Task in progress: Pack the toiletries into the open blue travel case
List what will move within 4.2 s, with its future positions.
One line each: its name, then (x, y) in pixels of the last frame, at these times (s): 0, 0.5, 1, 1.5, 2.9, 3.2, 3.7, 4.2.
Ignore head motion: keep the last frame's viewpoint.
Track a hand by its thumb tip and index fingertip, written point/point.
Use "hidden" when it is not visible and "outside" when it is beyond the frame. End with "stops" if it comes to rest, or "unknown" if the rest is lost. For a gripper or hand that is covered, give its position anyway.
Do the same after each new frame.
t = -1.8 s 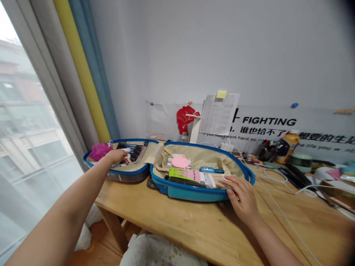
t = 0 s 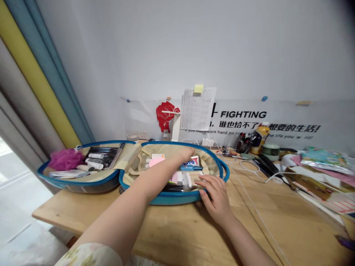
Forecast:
small cream bottle: (83, 168) (83, 168) (83, 168) hidden (88, 155) (134, 146) (159, 163) (159, 167)
left hand: (192, 160)/(193, 156) (181, 149)/(184, 146) (97, 152)/(99, 153) (98, 162)/(103, 159) (87, 157)/(90, 154) (132, 148)/(135, 144) (157, 165)/(159, 163) (157, 163)/(159, 164)

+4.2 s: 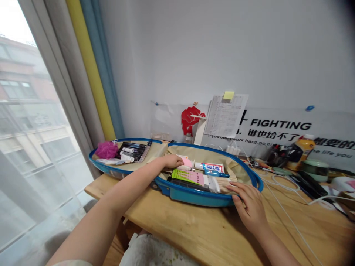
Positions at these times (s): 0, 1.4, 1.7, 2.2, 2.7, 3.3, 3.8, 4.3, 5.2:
small cream bottle: (184, 168) (179, 166) (178, 166) stops
round pink powder puff: (186, 162) (186, 162) (187, 180) stops
small white bottle: (128, 158) (128, 158) (128, 158) (128, 158) (130, 159) (172, 144) (180, 162) stops
left hand: (182, 164)/(183, 165) (178, 172)/(183, 166) (180, 184)/(189, 174) (145, 145)/(149, 144) (128, 161)/(131, 158) (170, 146)/(172, 142) (181, 163)/(183, 161) (180, 159)/(183, 160) (128, 158)/(131, 154)

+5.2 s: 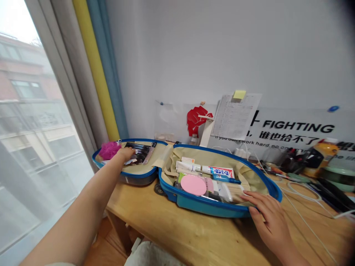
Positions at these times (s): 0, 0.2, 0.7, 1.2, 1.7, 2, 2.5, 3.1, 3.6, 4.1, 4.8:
small slim tube: (132, 155) (133, 155) (149, 139) (190, 159) (189, 161) hidden hidden hidden hidden hidden hidden
small white bottle with dark band: (132, 151) (132, 151) (132, 151) (132, 151) (132, 151) (132, 151) (132, 151) (135, 152) (161, 138) (187, 158) (190, 161)
left hand: (132, 159)/(135, 154) (132, 159)/(135, 154) (151, 142)/(151, 139) (191, 162)/(191, 160) (190, 162)/(189, 161) (190, 161)/(189, 163) (173, 139)/(176, 136) (134, 158)/(136, 152) (162, 141)/(163, 137) (187, 160)/(187, 157) (188, 161)/(191, 158)

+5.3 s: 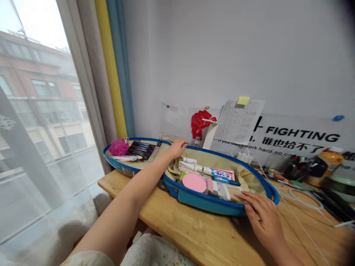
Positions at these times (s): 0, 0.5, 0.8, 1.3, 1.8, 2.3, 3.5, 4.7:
small thin hair clip: hidden hidden hidden (144, 159) (142, 160) (189, 148) (210, 176) (210, 159)
left hand: (185, 145)/(188, 144) (150, 162)/(149, 159) (146, 163)/(145, 160) (147, 166)/(145, 163) (151, 163)/(145, 163) (192, 142)/(188, 148) (208, 179)/(209, 177) (213, 154)/(211, 160)

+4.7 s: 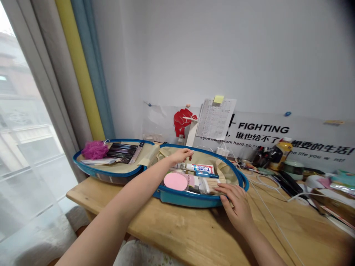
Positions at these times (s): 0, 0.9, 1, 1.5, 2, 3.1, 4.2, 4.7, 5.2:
small thin hair clip: (191, 155) (193, 163) (194, 165) (192, 172) (189, 166) (196, 167) hidden hidden hidden
left hand: (194, 151)/(192, 156) (193, 162)/(194, 161) (194, 165)/(195, 164) (192, 174)/(192, 175) (190, 167)/(185, 168) (194, 169)/(198, 168) (193, 160)/(197, 159) (123, 144)/(123, 138) (102, 150)/(98, 147)

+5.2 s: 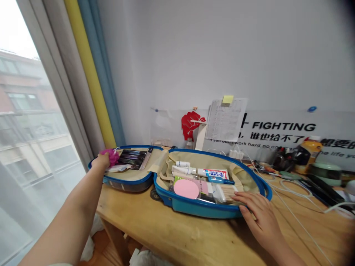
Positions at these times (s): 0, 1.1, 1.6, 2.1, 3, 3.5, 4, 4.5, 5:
magenta bath pouf: (110, 157) (233, 176) stops
flat white packet: (118, 168) (118, 168) (118, 168) (142, 159) (176, 147) (216, 176) (210, 177) stops
left hand: (113, 157)/(110, 154) (224, 174)/(222, 168) (200, 163)/(201, 154) unknown

